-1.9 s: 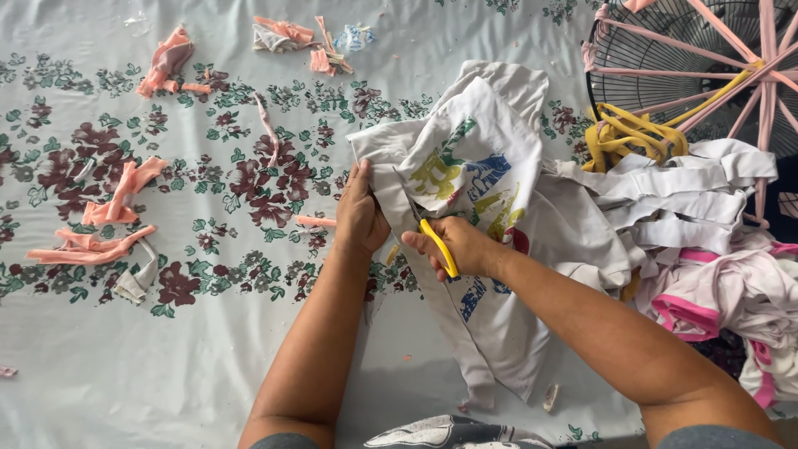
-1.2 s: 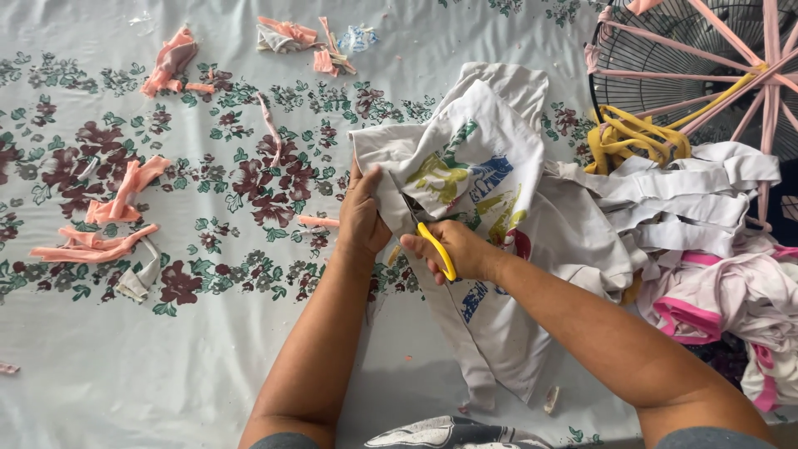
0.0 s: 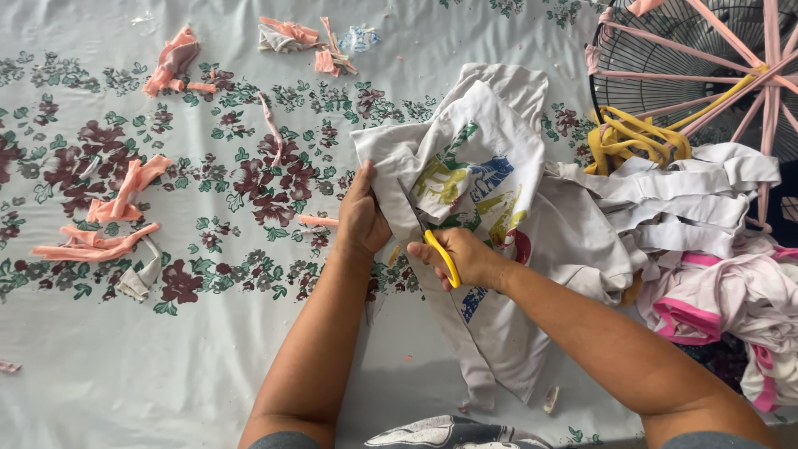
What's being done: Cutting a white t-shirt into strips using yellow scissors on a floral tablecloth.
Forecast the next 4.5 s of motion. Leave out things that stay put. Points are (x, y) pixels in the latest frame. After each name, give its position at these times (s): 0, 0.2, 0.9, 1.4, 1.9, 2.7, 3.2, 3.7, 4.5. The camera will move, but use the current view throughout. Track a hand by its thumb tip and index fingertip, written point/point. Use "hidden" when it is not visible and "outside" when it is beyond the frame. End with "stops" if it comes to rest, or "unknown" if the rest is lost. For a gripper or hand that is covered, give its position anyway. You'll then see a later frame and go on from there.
yellow-handled scissors: (431, 239) (426, 233) (428, 234) (424, 224) (425, 228) (416, 215) (418, 219) (421, 233) (421, 220)
right hand: (409, 246)/(427, 265) (403, 239)/(418, 258) (404, 242)/(423, 262) (401, 231)/(419, 251) (402, 236)/(420, 256) (396, 220)/(413, 245) (398, 225)/(417, 249) (399, 240)/(418, 261) (399, 230)/(419, 247)

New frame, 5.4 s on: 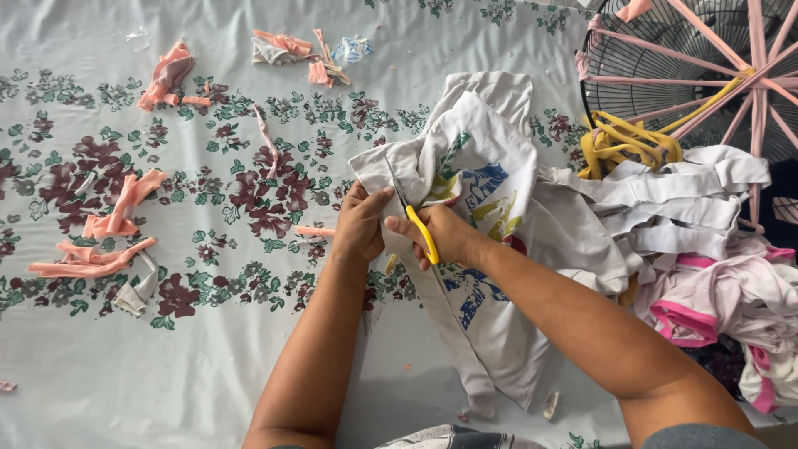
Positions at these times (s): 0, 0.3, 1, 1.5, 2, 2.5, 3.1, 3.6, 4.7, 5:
yellow-handled scissors: (411, 213) (414, 210) (408, 202) (405, 191) (401, 186) (406, 175) (405, 174) (405, 174) (532, 244) (566, 234)
white printed t-shirt: (480, 210) (481, 209) (483, 211) (483, 210) (485, 208) (485, 208) (486, 208) (484, 212) (515, 258) (515, 258)
white fabric strip: (440, 312) (443, 314) (442, 312) (443, 312) (443, 309) (444, 307) (443, 306) (440, 307) (491, 213) (521, 231)
left hand: (388, 188)/(383, 182) (388, 189)/(380, 178) (392, 191)/(384, 181) (394, 191)/(387, 178) (392, 192)/(389, 182) (391, 200)/(397, 205) (389, 201)/(397, 211) (390, 209)/(400, 216) (515, 238)/(506, 225) (543, 256)/(546, 238)
right hand: (390, 221)/(412, 244) (394, 218)/(420, 240) (388, 209)/(408, 230) (386, 188)/(403, 217) (385, 193)/(401, 209) (385, 178)/(399, 201) (387, 177)/(403, 206) (386, 178)/(403, 207) (498, 255)/(519, 202) (524, 243)/(542, 217)

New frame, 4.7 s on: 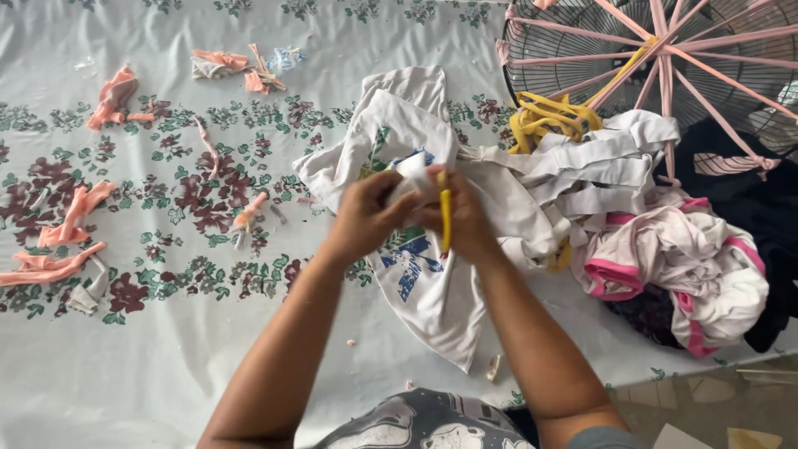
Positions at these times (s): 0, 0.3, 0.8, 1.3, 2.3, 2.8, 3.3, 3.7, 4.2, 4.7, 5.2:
yellow-handled scissors: (445, 206) (476, 193) (565, 151) (499, 176) (437, 169) (443, 135) (433, 145) (428, 137) (438, 171) (425, 278) (407, 288)
white printed t-shirt: (418, 218) (418, 218) (417, 211) (407, 201) (402, 170) (397, 169) (399, 157) (388, 153) (393, 151) (405, 152) (407, 160)
white fabric strip: (414, 185) (443, 199) (592, 130) (602, 150) hidden hidden hidden hidden hidden hidden hidden
left hand: (419, 197)/(414, 188) (443, 210)/(446, 194) (369, 204)/(356, 204) (319, 106)/(331, 116) (326, 106)/(318, 69) (336, 142)/(288, 121) (337, 134)/(332, 127) (326, 132)/(304, 121) (377, 235)/(363, 239) (365, 236)/(375, 212) (378, 230)/(369, 194)
right hand: (414, 219)/(431, 168) (438, 205)/(453, 180) (540, 159)/(596, 119) (479, 190)/(497, 171) (425, 193)/(434, 160) (425, 155)/(455, 122) (402, 158)/(425, 130) (397, 146)/(418, 121) (409, 180)/(428, 154) (413, 287)/(402, 284) (392, 291)/(386, 306)

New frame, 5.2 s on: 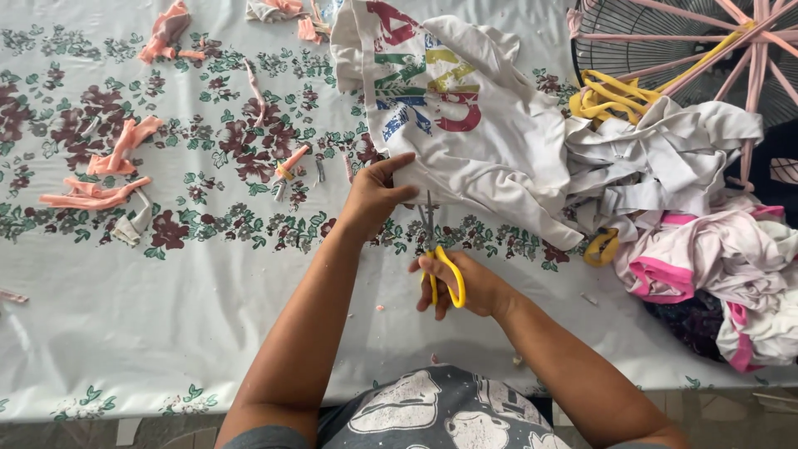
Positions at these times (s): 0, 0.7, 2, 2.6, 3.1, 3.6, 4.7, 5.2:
yellow-handled scissors: (438, 256) (438, 249) (434, 245) (436, 246) (436, 241) (440, 241) (440, 233) (439, 232)
left hand: (415, 193)/(409, 155) (419, 210)/(410, 173) (419, 210)/(406, 166) (421, 212)/(406, 167) (424, 212)/(408, 161) (427, 207)/(413, 166) (430, 216)/(406, 161) (423, 226)/(403, 172)
right hand: (423, 257)/(414, 271) (416, 251)/(419, 267) (415, 246)/(427, 270) (416, 248)/(427, 273) (415, 242)/(423, 263) (418, 242)/(430, 264) (419, 237)/(430, 260) (419, 232)/(430, 260)

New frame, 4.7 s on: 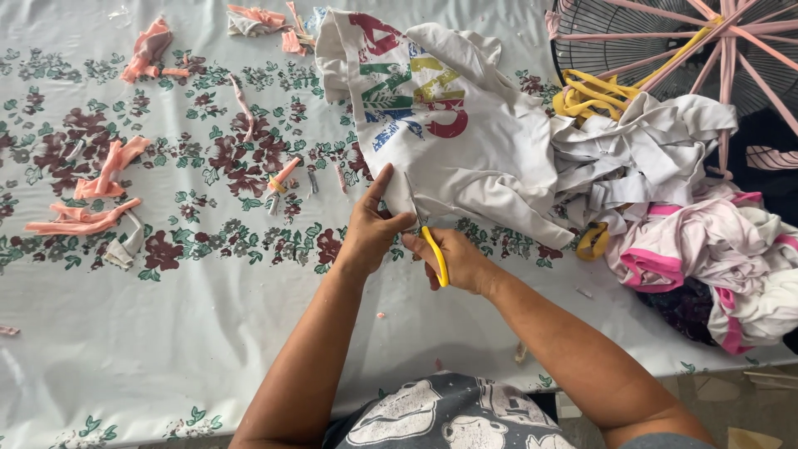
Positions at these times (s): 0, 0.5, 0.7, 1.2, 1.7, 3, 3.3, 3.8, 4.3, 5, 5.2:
yellow-handled scissors: (426, 234) (425, 233) (424, 235) (426, 229) (426, 225) (427, 221) (422, 218) (417, 211) (420, 204) (419, 200) (424, 194)
left hand: (416, 219)/(389, 165) (410, 228)/(386, 176) (411, 229)/(388, 178) (411, 230)/(387, 180) (414, 231)/(391, 182) (408, 205)/(386, 153) (406, 210)/(370, 148) (404, 212)/(352, 155) (410, 214)/(393, 174) (410, 218)/(397, 191) (409, 224)/(402, 192)
right hand: (406, 240)/(419, 262) (406, 234)/(419, 261) (401, 238)/(415, 263) (403, 231)/(417, 258) (406, 227)/(418, 253) (405, 219)/(419, 250) (401, 218)/(413, 248) (396, 210)/(412, 241) (401, 204)/(416, 231) (400, 206)/(418, 227) (403, 194)/(422, 217)

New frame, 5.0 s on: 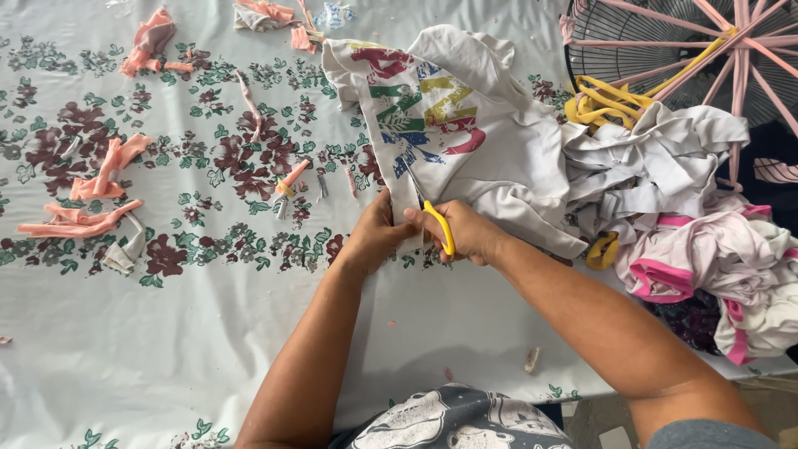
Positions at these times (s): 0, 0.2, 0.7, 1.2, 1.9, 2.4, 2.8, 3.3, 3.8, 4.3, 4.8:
yellow-handled scissors: (429, 208) (435, 203) (433, 197) (429, 191) (423, 189) (422, 182) (419, 174) (421, 165) (418, 156) (419, 158) (420, 163)
left hand: (418, 225)/(405, 197) (417, 231)/(410, 198) (418, 233)/(413, 206) (416, 236)/(414, 213) (415, 241)/(415, 218) (411, 244)/(414, 222) (407, 247)/(411, 228) (405, 247)/(409, 226) (413, 249)/(416, 226) (410, 222)/(397, 209) (409, 159)/(398, 148)
right hand: (409, 214)/(426, 235) (413, 202)/(432, 226) (412, 190)/(427, 222) (411, 184)/(423, 217) (406, 187)/(421, 218) (404, 183)/(420, 212) (401, 175)/(419, 205) (403, 163)/(417, 195) stops

